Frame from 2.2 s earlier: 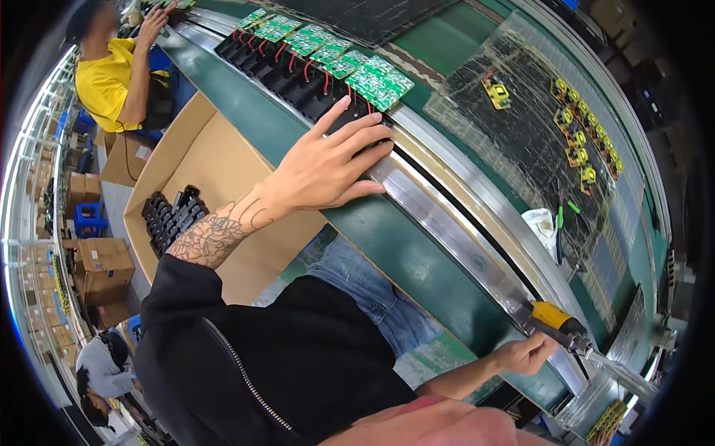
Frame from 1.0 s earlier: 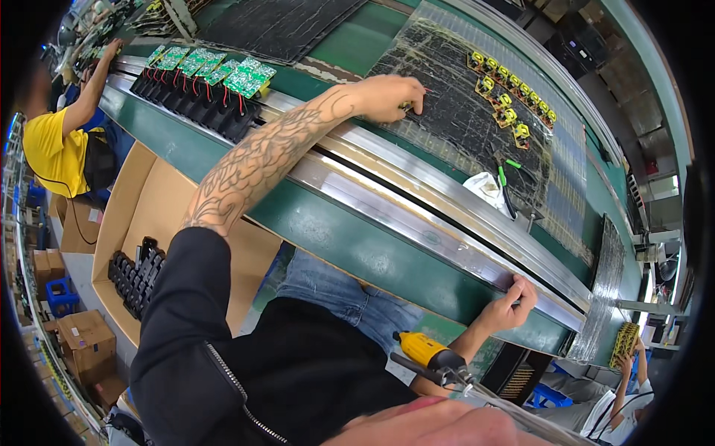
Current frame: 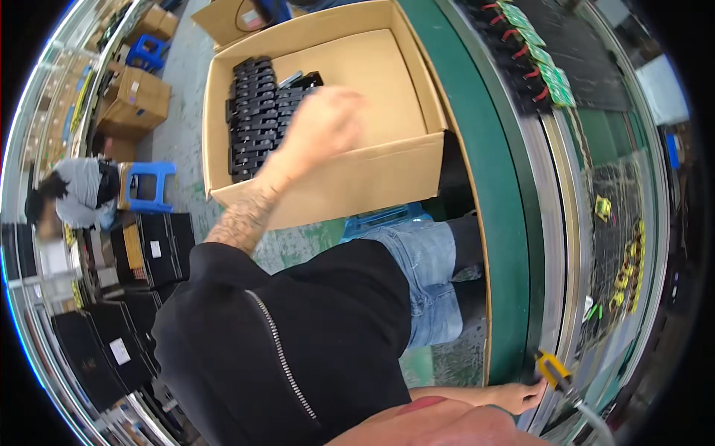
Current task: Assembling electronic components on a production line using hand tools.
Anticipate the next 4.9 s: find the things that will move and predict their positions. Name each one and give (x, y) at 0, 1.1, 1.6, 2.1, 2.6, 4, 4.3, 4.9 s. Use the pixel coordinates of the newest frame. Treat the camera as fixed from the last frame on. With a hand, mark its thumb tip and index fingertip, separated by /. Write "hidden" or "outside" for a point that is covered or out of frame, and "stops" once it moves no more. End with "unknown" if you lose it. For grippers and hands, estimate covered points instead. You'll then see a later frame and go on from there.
bunch of black plug casings: hidden (368, 64) (592, 273) (573, 290) (583, 225) (536, 203) (511, 173) (451, 162)
bunch of black plug casings: hidden hidden hidden hidden (612, 319) (556, 321) stops
black plug casing: hidden hidden hidden hidden (500, 299) hidden hidden (459, 282)
left hand: (360, 129)/(369, 107) (384, 71)/(390, 16) (607, 257)/(611, 268) (587, 269)/(591, 272) (593, 218)/(601, 199) (549, 206)/(572, 185) (523, 174)/(546, 153) (467, 140)/(480, 133)
right hand: (542, 391)/(543, 384) (540, 408)/(542, 402) (558, 305)/(614, 321) (579, 314)/(602, 327) (612, 315)/(622, 329) (585, 325)/(576, 340) (499, 431)/(494, 429) (454, 278)/(470, 276)

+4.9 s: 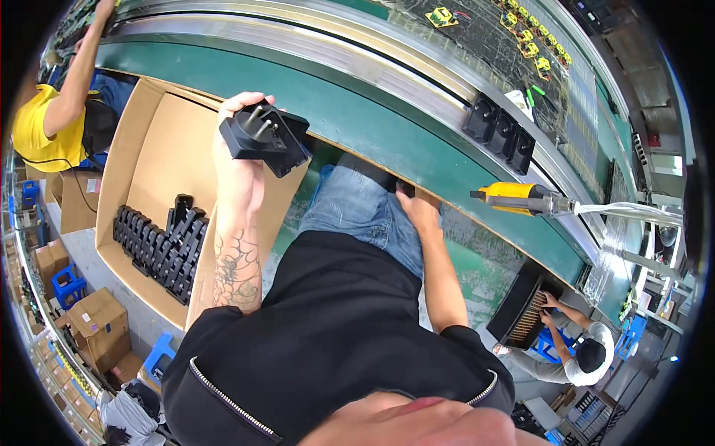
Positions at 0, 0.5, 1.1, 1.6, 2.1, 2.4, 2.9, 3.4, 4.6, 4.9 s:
bunch of black plug casings: (266, 136) (312, 126) (447, 63) (512, 79) (436, 44) (434, 39) outside (437, 11) stops
black plug casing: (404, 188) (470, 279) (533, 168) (535, 163) (537, 157) (538, 153) (538, 153) hidden hidden hidden
black plug casing: hidden hidden hidden (552, 86) (537, 99) (492, 88) (488, 87) (564, 174) (553, 170) (554, 170)
left hand: (249, 113)/(256, 95) (273, 107)/(307, 91) (399, 69)/(420, 68) (500, 110)/(496, 71) (420, 82)/(422, 53) (408, 50)/(411, 29) (390, 17)/(394, 18) (339, 26)/(349, 24) (431, 134)/(459, 115) (440, 132)/(461, 110)
right hand: (399, 188)/(409, 174) (461, 295)/(473, 282) (538, 158)/(539, 168) (516, 98)/(527, 76) (521, 109)/(515, 107) (481, 96)/(484, 95) (480, 94)/(485, 92) (558, 196)/(564, 189) (547, 193)/(550, 188) (548, 195)/(551, 188)

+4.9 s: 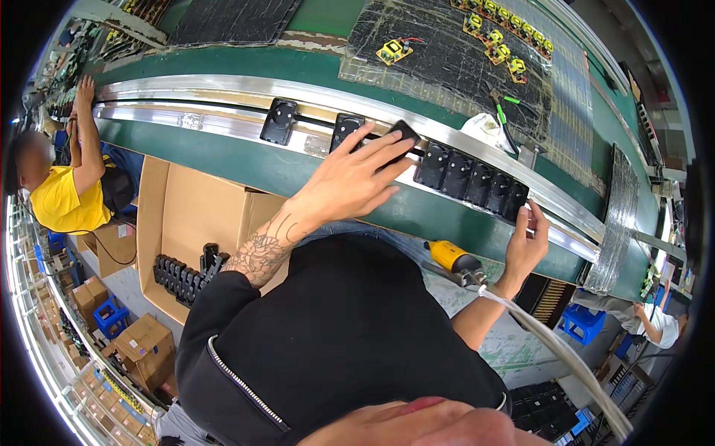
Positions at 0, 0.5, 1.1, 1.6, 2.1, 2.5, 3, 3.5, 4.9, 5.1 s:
bunch of black plug casings: (478, 183) (419, 162) hidden hidden hidden hidden hidden hidden hidden hidden
black plug casing: (515, 201) (479, 183) (218, 110) (183, 107) stops
bunch of black plug casings: hidden hidden hidden (212, 262) (225, 254) (199, 242) (232, 174) (298, 125) (255, 115) (253, 116)
left hand: (393, 187)/(411, 162) (343, 167)/(356, 151) (211, 242)/(217, 237) (208, 273)/(190, 262) (228, 268)/(227, 241) (201, 242)/(189, 225) (213, 178)/(211, 159) (291, 122)/(299, 102) (246, 101)/(256, 83) (231, 101)/(239, 85)
right hand: (523, 212)/(529, 202) (495, 198)/(499, 183) (255, 130)/(250, 105) (315, 125)/(310, 119) (313, 136)/(305, 130) (313, 141)/(303, 131) (267, 204)/(247, 163) (386, 130)/(396, 114) (311, 101)/(304, 99) (317, 107)/(306, 103)

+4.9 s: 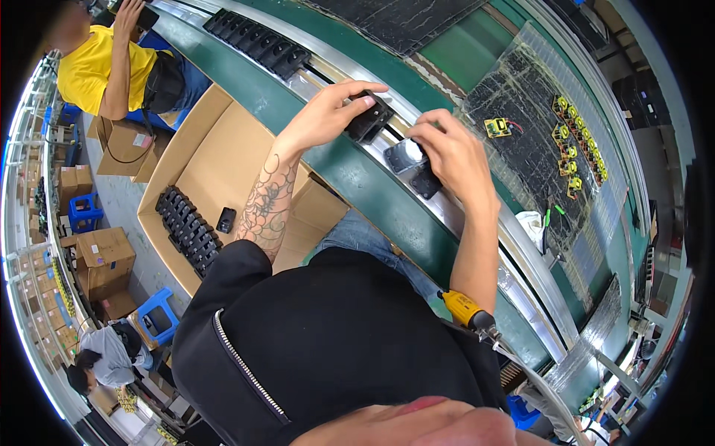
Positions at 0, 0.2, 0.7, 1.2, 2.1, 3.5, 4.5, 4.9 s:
bunch of black plug casings: (366, 116) (360, 114) (363, 111) (350, 102) (277, 54) stops
bunch of black plug casings: hidden hidden hidden hidden (249, 242) (234, 169) (416, 181) (425, 194)
left hand: (365, 98)/(381, 87) (348, 87)/(361, 77) (396, 147)/(407, 122) (405, 172)/(402, 154) (237, 225)/(225, 207) (224, 163)/(221, 160) (410, 175)/(415, 171) (418, 177)/(429, 182)
right hand: (425, 135)/(420, 129) (429, 144)/(422, 135) (427, 146)/(418, 134) (482, 201)/(482, 190) (481, 194)/(479, 184) (434, 216)/(448, 186) (481, 219)/(496, 215) (497, 229)/(517, 221)

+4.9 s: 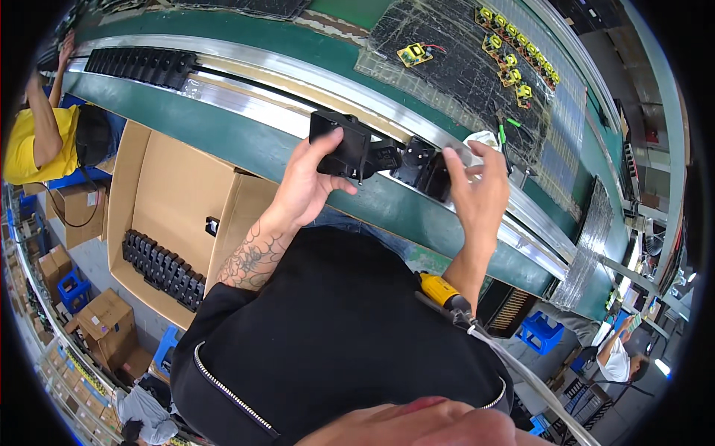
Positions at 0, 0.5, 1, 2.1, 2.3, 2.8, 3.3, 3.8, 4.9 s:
bunch of black plug casings: (349, 148) (364, 153) (418, 173) (428, 191) (434, 173) (431, 172) (439, 176) (402, 149) (200, 78)
left hand: (333, 134)/(350, 134) (363, 145)/(369, 134) (416, 173)/(422, 147) (413, 196)/(425, 160) (372, 145)/(376, 116) (379, 139)/(387, 116) (403, 161)/(409, 127) (372, 148)/(368, 114) (222, 107)/(216, 99)
right hand: (444, 160)/(465, 146) (468, 212)/(480, 208) (444, 196)/(459, 185) (463, 218)/(476, 222) (482, 218)/(488, 215) (479, 216)/(478, 203) (479, 210)/(477, 200) (457, 183)/(452, 167) (422, 144)/(416, 130)

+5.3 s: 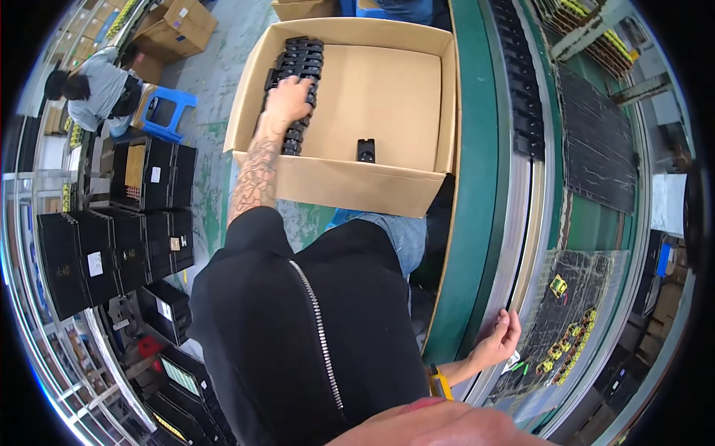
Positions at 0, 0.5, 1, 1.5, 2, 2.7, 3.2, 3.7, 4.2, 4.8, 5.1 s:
bunch of black plug casings: (299, 95) (301, 102) (299, 90) (308, 86) (480, 161) (509, 330) (512, 369) (490, 405) (508, 324) (500, 355) (480, 372)
black plug casing: hidden hidden hidden hidden hidden hidden (513, 282) (511, 267) stops
black plug casing: hidden hidden hidden hidden hidden hidden (552, 291) (570, 291) (570, 291) (550, 273) (573, 264)
black plug casing: hidden hidden hidden hidden hidden hidden (502, 336) (509, 294) stops
left hand: (302, 103)/(308, 85) (303, 116)/(322, 101) (302, 109)/(311, 96) (303, 83)/(305, 75) (443, 146)/(460, 153) (495, 293)/(494, 311) (509, 294)/(511, 305) (505, 254)/(516, 266) (522, 265)/(531, 273) (541, 260)/(550, 253) (550, 243)/(575, 248)
right hand: (507, 318)/(514, 309) (508, 320)/(513, 311) (507, 321)/(513, 312) (505, 319)/(511, 310) (472, 280)/(542, 274) (510, 340)/(536, 356) (524, 382)/(531, 383) (501, 408)/(509, 408) (519, 311)/(519, 316) (518, 339)/(517, 343) (489, 359)/(492, 359)

